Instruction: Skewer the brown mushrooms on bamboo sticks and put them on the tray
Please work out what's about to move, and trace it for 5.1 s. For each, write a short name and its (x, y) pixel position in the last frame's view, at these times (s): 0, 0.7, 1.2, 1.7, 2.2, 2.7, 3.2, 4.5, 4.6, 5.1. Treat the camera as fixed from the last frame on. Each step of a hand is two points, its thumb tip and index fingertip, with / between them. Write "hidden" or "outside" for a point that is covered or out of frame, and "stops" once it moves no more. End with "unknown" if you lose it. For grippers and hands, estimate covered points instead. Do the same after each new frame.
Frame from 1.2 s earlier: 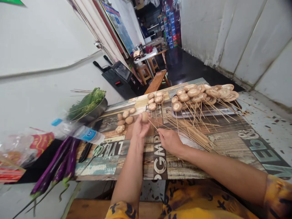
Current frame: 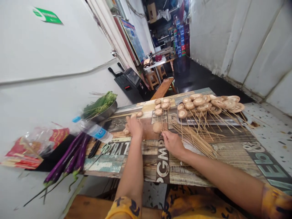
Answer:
left hand: (140, 120)/(140, 117) (143, 122)/(137, 121) (153, 118)/(151, 118) (147, 117)/(151, 115) (148, 118)/(150, 115) (148, 118)/(150, 116) (148, 119)/(151, 116) (150, 119)/(151, 117) (150, 119)/(152, 117) (147, 116)/(150, 116)

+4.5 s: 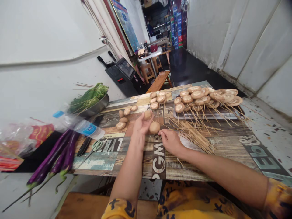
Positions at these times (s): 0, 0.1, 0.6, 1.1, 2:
bamboo skewer: (159, 131) (159, 131) (158, 129) (159, 129) (160, 123)
round brown mushroom: (155, 128) (155, 127) (153, 127) (155, 126) (155, 118)
left hand: (144, 113)/(146, 111) (145, 113)/(148, 111) (141, 111)/(144, 110) (145, 111)/(147, 111) (153, 111)/(157, 111)
right hand: (162, 133)/(157, 136) (162, 133)/(158, 135) (161, 132)/(157, 135) (162, 132)/(159, 135) (162, 126)/(160, 131)

